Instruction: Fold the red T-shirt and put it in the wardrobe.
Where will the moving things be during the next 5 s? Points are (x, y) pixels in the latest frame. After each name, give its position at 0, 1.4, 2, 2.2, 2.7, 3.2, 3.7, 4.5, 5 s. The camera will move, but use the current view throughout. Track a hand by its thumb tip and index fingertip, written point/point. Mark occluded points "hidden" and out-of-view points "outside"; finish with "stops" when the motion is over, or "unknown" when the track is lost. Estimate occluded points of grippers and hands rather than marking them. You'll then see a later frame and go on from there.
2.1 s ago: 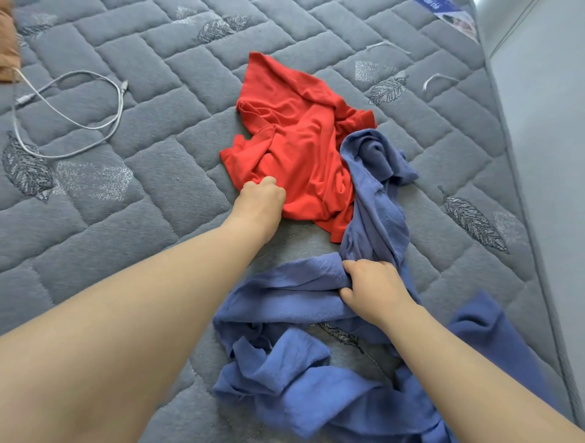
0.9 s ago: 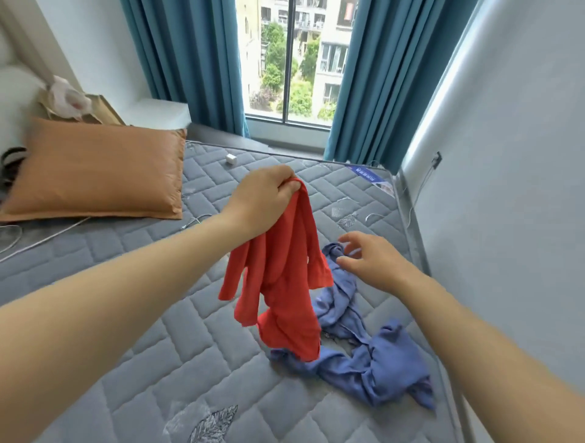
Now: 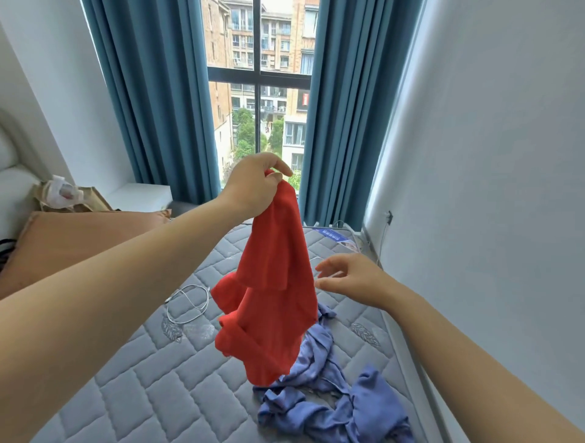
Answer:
red polo T-shirt: (271, 288) (312, 268) (283, 285) (265, 317) (277, 247) (276, 296) (315, 313) (300, 313) (297, 295)
left hand: (276, 168)/(289, 171) (285, 292)/(277, 226) (272, 210)/(271, 228) (274, 196)/(286, 212) (269, 133)/(291, 149) (263, 231)/(271, 196) (281, 249)/(298, 241) (291, 172)/(295, 170) (248, 176)/(256, 171)
right hand: (314, 284)/(314, 272) (333, 147)/(319, 148) (354, 157)/(349, 157) (349, 187)/(345, 186) (306, 249)/(304, 242) (310, 192)/(301, 202) (312, 203)/(304, 218) (348, 225)/(334, 239) (361, 226)/(350, 234)

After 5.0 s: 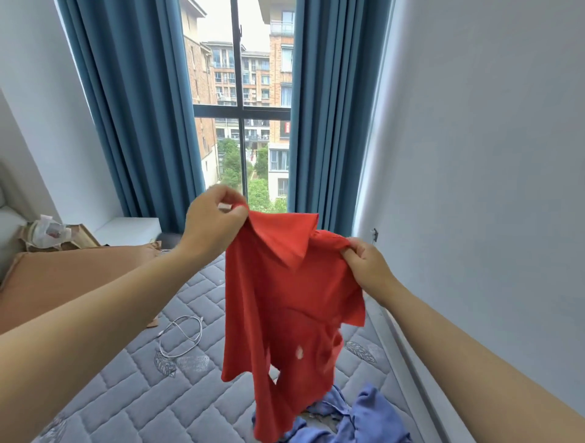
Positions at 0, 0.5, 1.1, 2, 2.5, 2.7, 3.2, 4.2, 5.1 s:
red polo T-shirt: (288, 311) (321, 332) (285, 335) (288, 307) (308, 331) (308, 330) (317, 353) outside outside
left hand: (238, 208)/(245, 203) (305, 250)/(290, 227) (296, 236)/(301, 235) (234, 227)/(259, 218) (268, 237)/(260, 267) (270, 252)/(263, 261) (259, 302)/(238, 312) outside outside
right hand: (341, 244)/(331, 252) (304, 219)/(295, 224) (336, 275)/(332, 277) (340, 289)/(340, 280) (352, 239)/(351, 239) (354, 237)/(356, 240) (366, 313)/(385, 316) (473, 429)/outside outside

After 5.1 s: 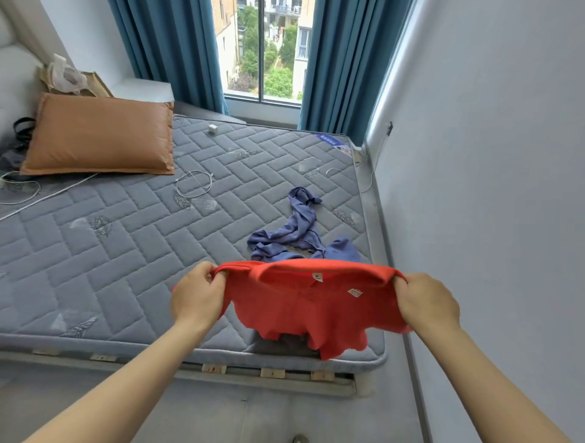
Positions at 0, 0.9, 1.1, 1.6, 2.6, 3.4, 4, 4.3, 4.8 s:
red polo T-shirt: (306, 301) (261, 300) (257, 323) (263, 303) (273, 263) (261, 256) (249, 255) stops
left hand: (220, 264)/(218, 277) (183, 288)/(174, 275) (172, 301)/(163, 288) (200, 261)/(191, 254) (250, 223)/(243, 226) (223, 250)/(221, 251) (219, 239)/(211, 239) (213, 247)/(210, 249) (216, 236)/(213, 236)
right hand: (399, 274)/(401, 292) (376, 299)/(394, 260) (387, 317)/(407, 271) (369, 274)/(382, 246) (305, 235)/(313, 239) (243, 230)/(242, 226) (235, 228)/(235, 228) (238, 235)/(236, 234) (237, 232)/(242, 229)

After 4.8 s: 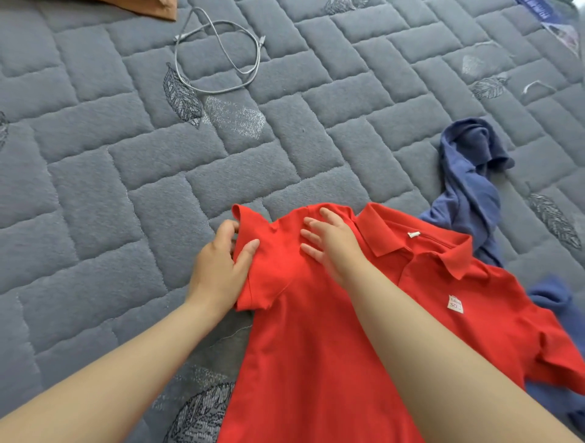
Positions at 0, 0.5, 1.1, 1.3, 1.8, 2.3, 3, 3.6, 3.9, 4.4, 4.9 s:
red polo T-shirt: (356, 333) (384, 363) (378, 366) (371, 358) (364, 343) (395, 355) (435, 364) (456, 361) (473, 366) (443, 361) (468, 376)
left hand: (254, 236)/(244, 233) (326, 320)/(324, 312) (274, 312)/(269, 312) (283, 303)/(274, 309) (270, 302)/(262, 304) (343, 297)/(339, 288) (504, 305)/(506, 287) (492, 264)/(487, 265) (496, 266)/(494, 268) (514, 300)/(513, 280) (546, 309)/(541, 297)
right hand: (309, 225)/(319, 210) (377, 269)/(370, 273) (370, 284)/(369, 294) (335, 230)/(343, 236) (333, 212)/(329, 216) (450, 298)/(442, 288) (552, 354)/(560, 361) (579, 371)/(551, 358) outside (523, 393)/(539, 404) outside

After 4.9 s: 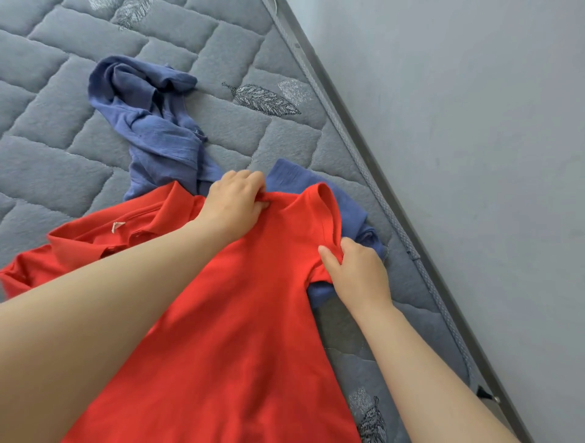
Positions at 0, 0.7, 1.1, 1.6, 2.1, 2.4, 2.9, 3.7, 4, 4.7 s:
red polo T-shirt: (215, 320) (216, 324) (183, 352) (189, 351) (174, 340) (150, 335) (150, 329) (133, 379) outside outside
left hand: (266, 199)/(258, 191) (259, 201)/(261, 194) (189, 233)/(205, 228) (214, 190)/(217, 196) (152, 226)/(156, 216) (68, 267)/(78, 240) (33, 298)/(44, 240) (22, 320)/outside outside outside
right hand: (323, 240)/(341, 258) (322, 246)/(326, 247) (257, 333)/(254, 304) (263, 279)/(273, 285) (246, 258)/(258, 236) (220, 221)/(206, 191) (213, 216)/(205, 198) (209, 228)/(205, 229) (222, 278)/(227, 278) outside

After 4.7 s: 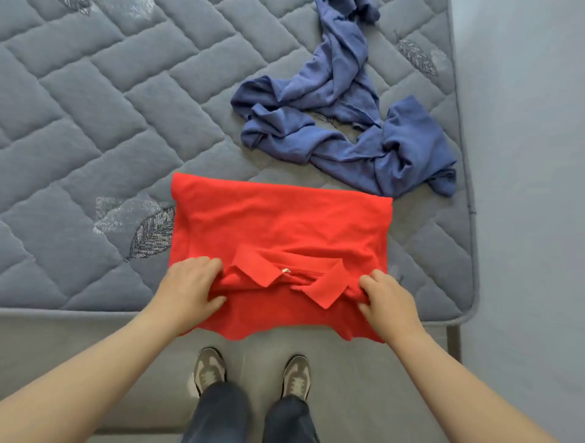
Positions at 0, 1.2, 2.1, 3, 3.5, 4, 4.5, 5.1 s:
red polo T-shirt: (282, 254) (279, 257) (283, 259) (285, 244) (275, 200) (267, 202) (257, 205) (259, 205)
left hand: (222, 295)/(214, 279) (244, 308)/(237, 295) (237, 267)/(234, 260) (244, 176)/(227, 170) (230, 154)/(214, 128) (197, 212)/(166, 217) (206, 213)/(179, 222) (204, 226)/(198, 233)
right hand: (357, 301)/(364, 292) (320, 318)/(315, 303) (335, 270)/(332, 258) (342, 175)/(352, 180) (305, 154)/(305, 142) (211, 153)/(202, 146) (184, 134)/(194, 131) (189, 114)/(178, 112)

